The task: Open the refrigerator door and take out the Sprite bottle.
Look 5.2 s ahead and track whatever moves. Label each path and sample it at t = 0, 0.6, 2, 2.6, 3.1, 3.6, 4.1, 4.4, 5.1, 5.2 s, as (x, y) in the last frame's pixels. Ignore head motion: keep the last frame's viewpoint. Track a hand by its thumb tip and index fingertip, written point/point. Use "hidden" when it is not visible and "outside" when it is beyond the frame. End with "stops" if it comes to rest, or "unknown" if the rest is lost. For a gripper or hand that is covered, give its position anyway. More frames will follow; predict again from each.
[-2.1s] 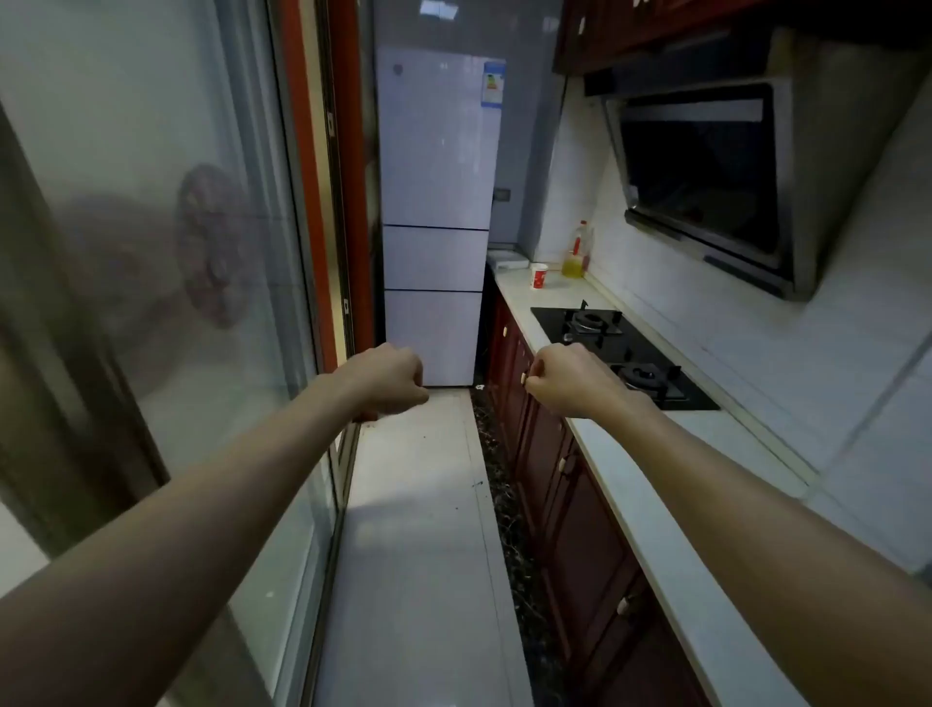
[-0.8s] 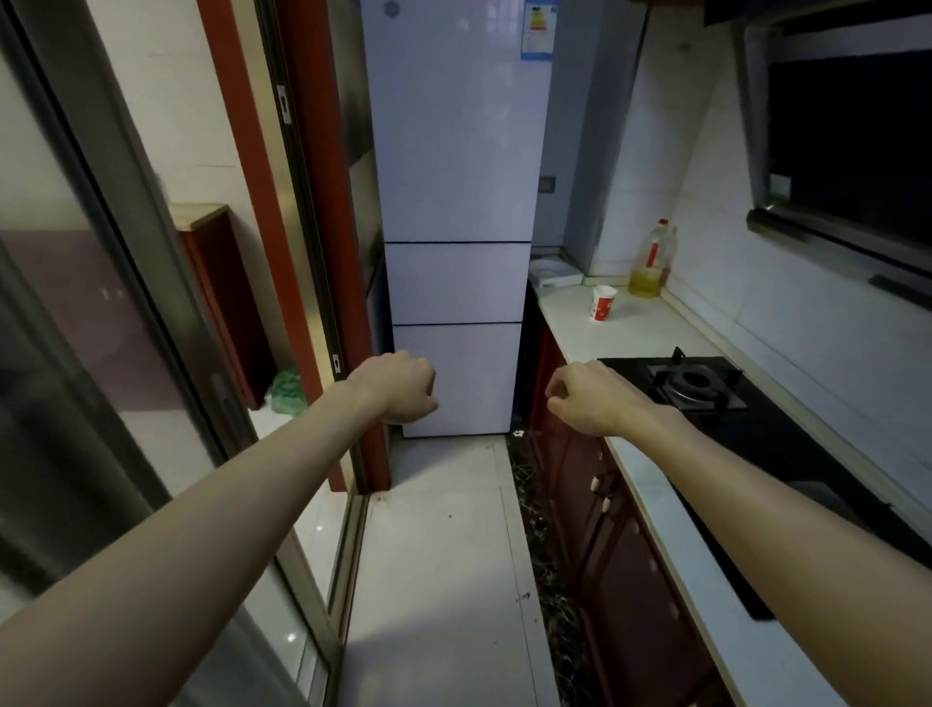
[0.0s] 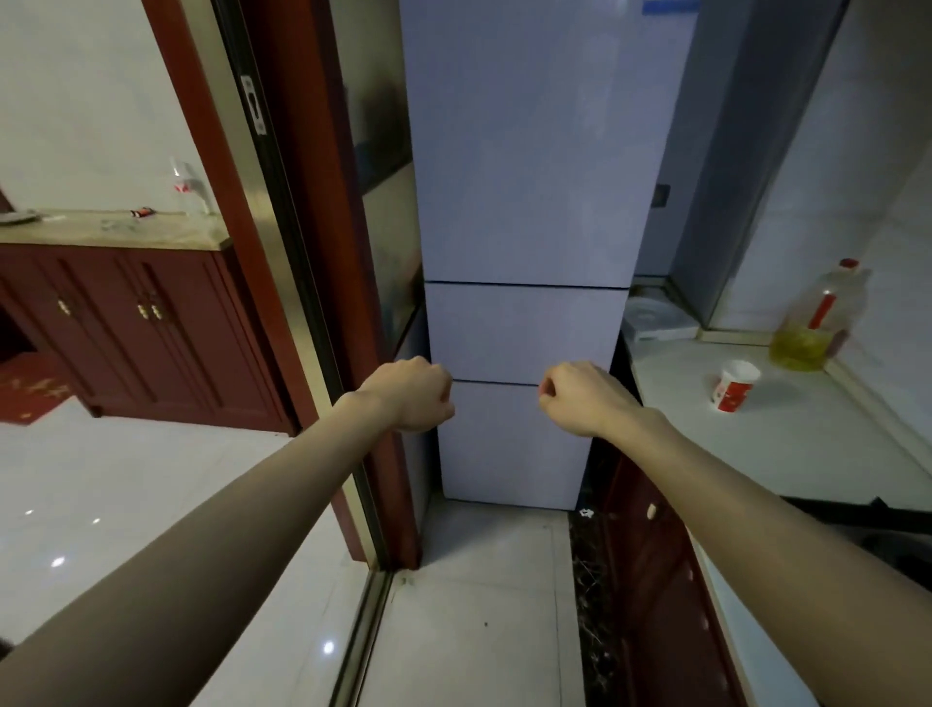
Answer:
white upper refrigerator door: (539, 131) (539, 131) (480, 157) (498, 154) (523, 148) (576, 157) (674, 144) (679, 152) (736, 138) (736, 138)
green Sprite bottle: hidden hidden hidden hidden hidden hidden (580, 203) (580, 203) (600, 204) (606, 206)
yellow bottle cap: hidden hidden hidden hidden hidden hidden (586, 152) (586, 152) (604, 154) (611, 158)
left hand: (453, 399)/(439, 401) (425, 308)/(415, 314) (419, 263)/(414, 269) (417, 285)/(425, 284) (452, 323)/(454, 325) (498, 307)/(503, 311) (514, 279)/(518, 288) (541, 258)/(539, 268) (608, 227)/(591, 204) (619, 228)/(597, 205)
right hand: (548, 393)/(549, 402) (481, 303)/(485, 314) (426, 227)/(423, 219) (415, 253)/(413, 239) (460, 280)/(465, 288) (519, 302)/(525, 306) (550, 306)/(552, 298) (575, 292)/(583, 296) (604, 252)/(624, 268) (609, 243)/(626, 256)

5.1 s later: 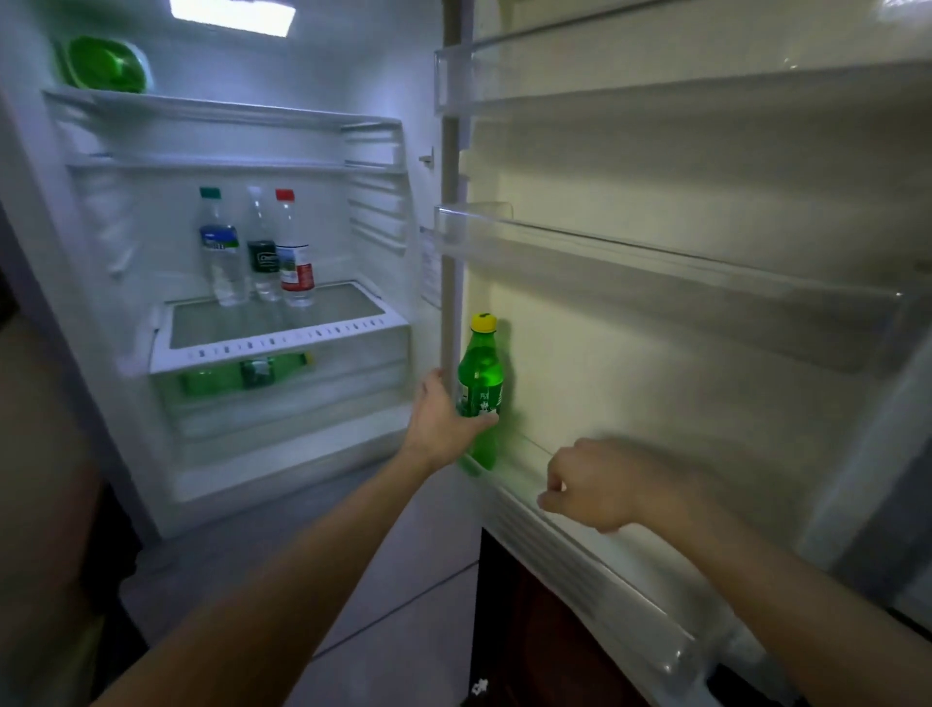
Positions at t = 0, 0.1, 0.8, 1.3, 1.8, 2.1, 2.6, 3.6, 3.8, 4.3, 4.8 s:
white upper refrigerator door: (684, 292) (684, 292) (622, 298) (628, 335) (709, 385) (785, 440) (547, 547) (278, 258) (287, 256) (316, 278) (369, 331)
green Sprite bottle: (481, 391) (483, 386) (458, 368) (390, 379) (472, 543) outside outside (13, 645) (114, 576) (280, 484) (470, 426)
yellow bottle cap: (484, 322) (486, 321) (449, 298) (361, 285) (502, 439) outside hidden outside (31, 457) (265, 390) (479, 356)
left hand: (497, 419)/(440, 374) (507, 411)/(442, 368) (486, 387)/(456, 362) (427, 388)/(398, 368) (504, 550)/(455, 481) outside/(509, 624) outside (155, 587)/(69, 563) (206, 540)/(117, 518) (310, 493)/(265, 479) (495, 457)/(469, 427)
right hand: (538, 490)/(569, 499) (529, 461)/(550, 466) (491, 473)/(509, 484) (483, 473)/(491, 487) (561, 490)/(539, 463) outside outside/(661, 560) (244, 397)/(175, 332) (271, 403)/(213, 347) (286, 389)/(234, 346) (541, 398)/(527, 384)

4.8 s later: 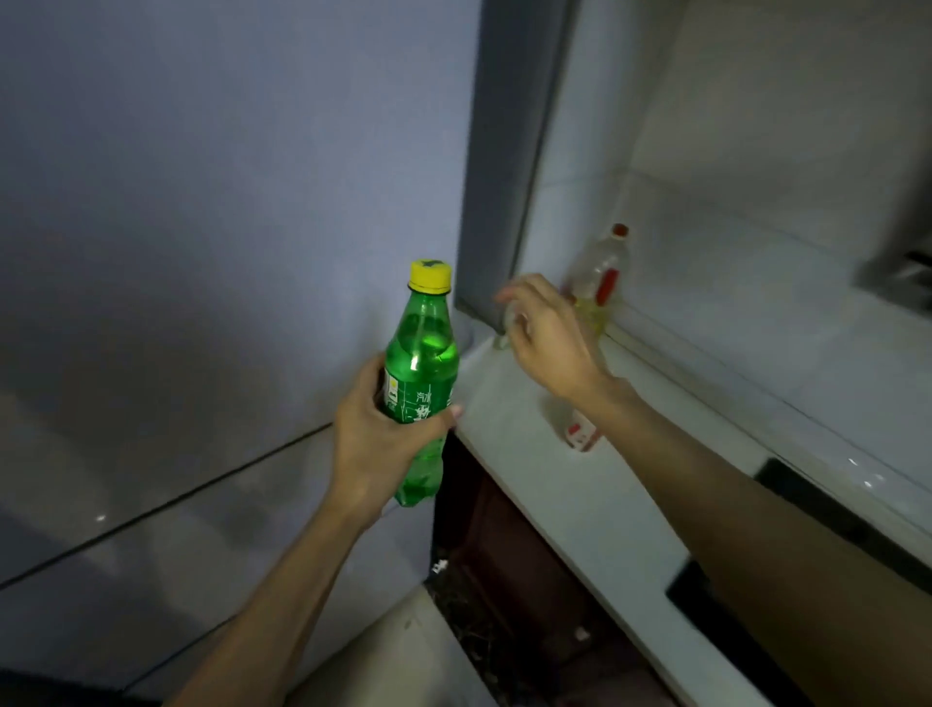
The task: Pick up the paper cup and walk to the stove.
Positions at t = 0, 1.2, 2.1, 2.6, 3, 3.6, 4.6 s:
green Sprite bottle: (419, 383) (585, 372) (828, 484) outside hidden hidden hidden
red and white paper cup: (582, 430) (602, 409) (890, 564) outside hidden hidden hidden
yellow bottle cap: (430, 276) (601, 322) (924, 464) outside hidden hidden hidden
left hand: (457, 414)/(418, 370) (605, 392)/(583, 365) (831, 521)/(839, 476) outside unknown
right hand: (521, 320)/(501, 299) (587, 415)/(619, 401) (853, 543)/outside outside unknown

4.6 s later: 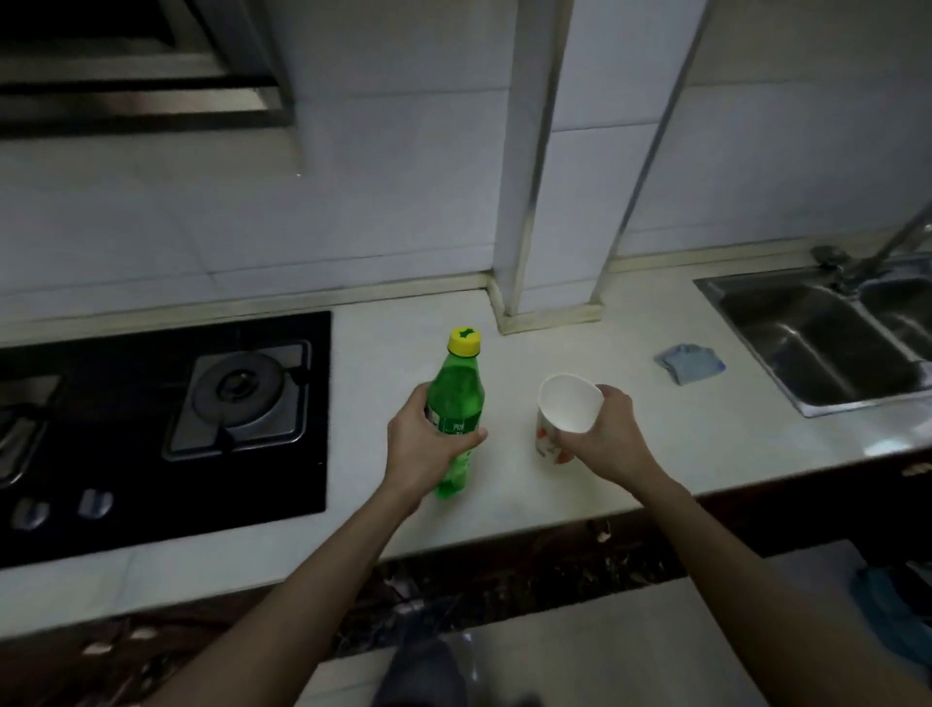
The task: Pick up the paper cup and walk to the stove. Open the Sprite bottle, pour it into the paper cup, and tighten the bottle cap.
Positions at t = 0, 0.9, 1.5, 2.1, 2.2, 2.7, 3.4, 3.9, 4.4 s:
green Sprite bottle: (454, 408) (498, 364) (530, 342) (514, 326) (512, 322) (522, 330) (529, 319) (537, 304) (527, 337)
red and white paper cup: (565, 414) (558, 387) stops
yellow bottle cap: (465, 341) (498, 311) (562, 286) hidden hidden hidden hidden hidden (581, 266)
left hand: (485, 431)/(453, 392) (524, 381)/(495, 350) (550, 368)/(524, 330) (533, 353)/(516, 310) (529, 352)/(515, 307) (550, 349)/(551, 307) (556, 342)/(547, 300) (559, 323)/(537, 279) (552, 359)/(540, 316)
right hand: (540, 438)/(581, 402) (544, 416)/(580, 368) (562, 257)/(588, 302) (556, 245)/(593, 278) (562, 242)/(595, 275) (564, 219)/(595, 256) (569, 218)/(604, 247) (574, 207)/(601, 236) (562, 260)/(573, 272)

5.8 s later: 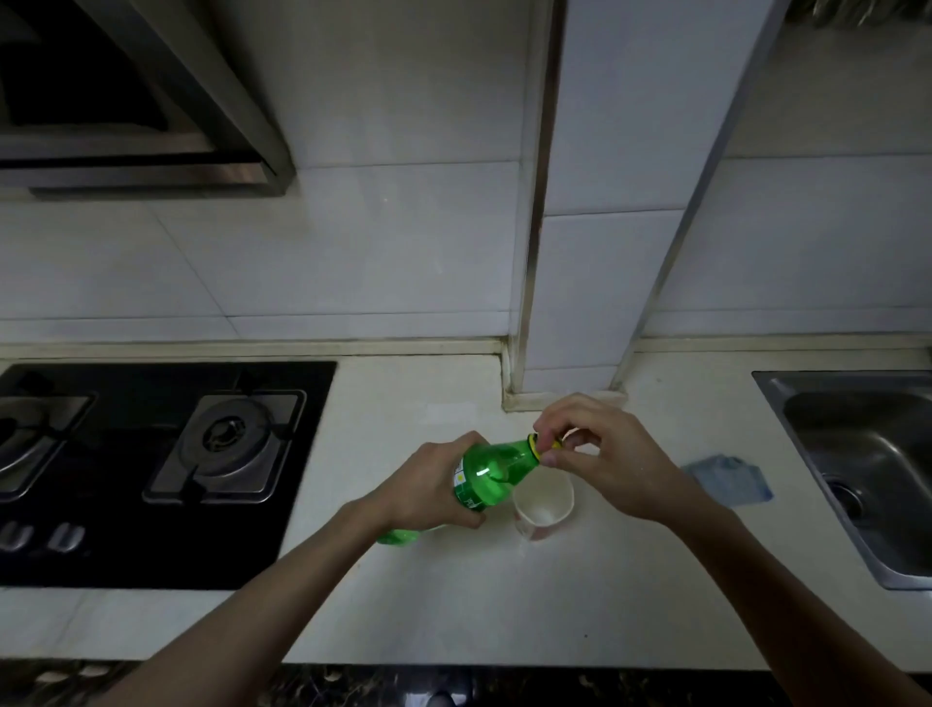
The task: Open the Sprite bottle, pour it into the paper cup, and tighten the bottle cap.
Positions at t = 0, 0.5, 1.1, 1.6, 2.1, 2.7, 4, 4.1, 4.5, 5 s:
green Sprite bottle: (472, 483) (466, 487) (454, 499) (455, 495) (451, 491) (450, 494) (421, 461) (416, 457) (410, 441) (396, 439)
yellow bottle cap: (550, 442) (584, 447) (594, 483) (595, 484) (591, 486) (590, 485) (498, 398) (497, 392) (481, 377) hidden
left hand: (485, 519)/(492, 463) (474, 525)/(479, 472) (449, 534)/(451, 487) (453, 531)/(452, 479) (449, 525)/(449, 473) (443, 529)/(444, 478) (439, 498)/(450, 448) (437, 494)/(445, 441) (429, 482)/(434, 427) (412, 480)/(422, 426)
right hand: (542, 459)/(537, 448) (579, 465)/(569, 439) (592, 497)/(583, 473) (592, 497)/(583, 475) (588, 497)/(581, 477) (589, 494)/(581, 478) (489, 411)/(486, 388) (472, 388)/(509, 406) (467, 372)/(484, 366) (453, 358)/(489, 389)

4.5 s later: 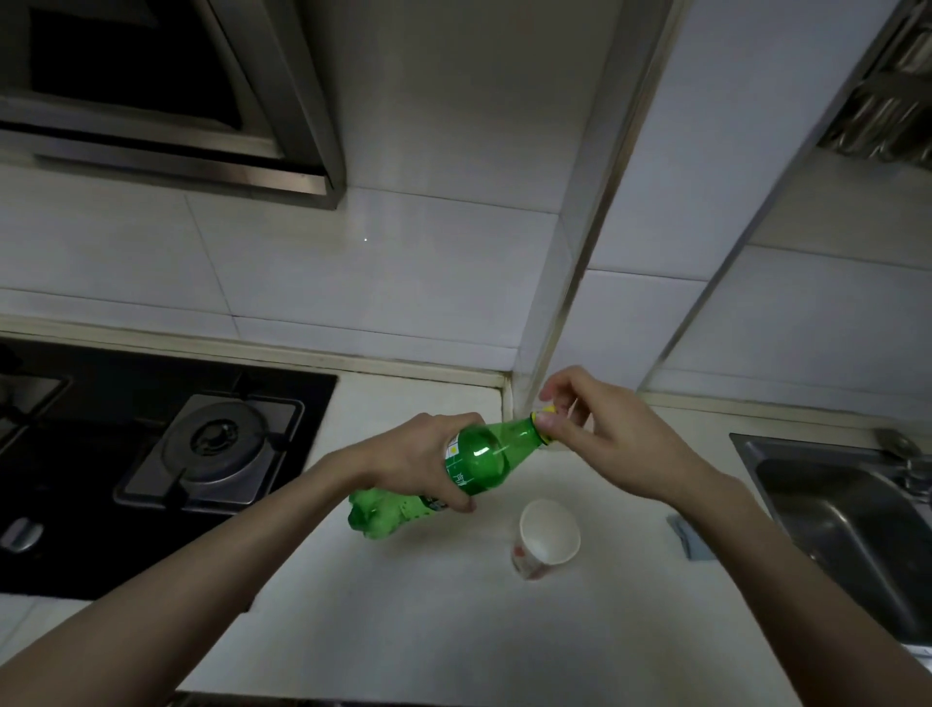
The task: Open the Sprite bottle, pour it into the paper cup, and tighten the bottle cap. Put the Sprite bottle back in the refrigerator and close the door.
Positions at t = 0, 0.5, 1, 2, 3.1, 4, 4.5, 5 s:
green Sprite bottle: (457, 466) (447, 463) (455, 447) (625, 506) (520, 547) hidden hidden hidden
left hand: (475, 509)/(481, 455) (460, 505)/(473, 453) (477, 490)/(489, 436) (656, 547)/(655, 484) (566, 566)/(519, 502) unknown
right hand: (539, 406)/(544, 402) (520, 391)/(546, 424) (535, 347)/(562, 395) (703, 405)/(719, 432) (552, 416)/(599, 462) unknown

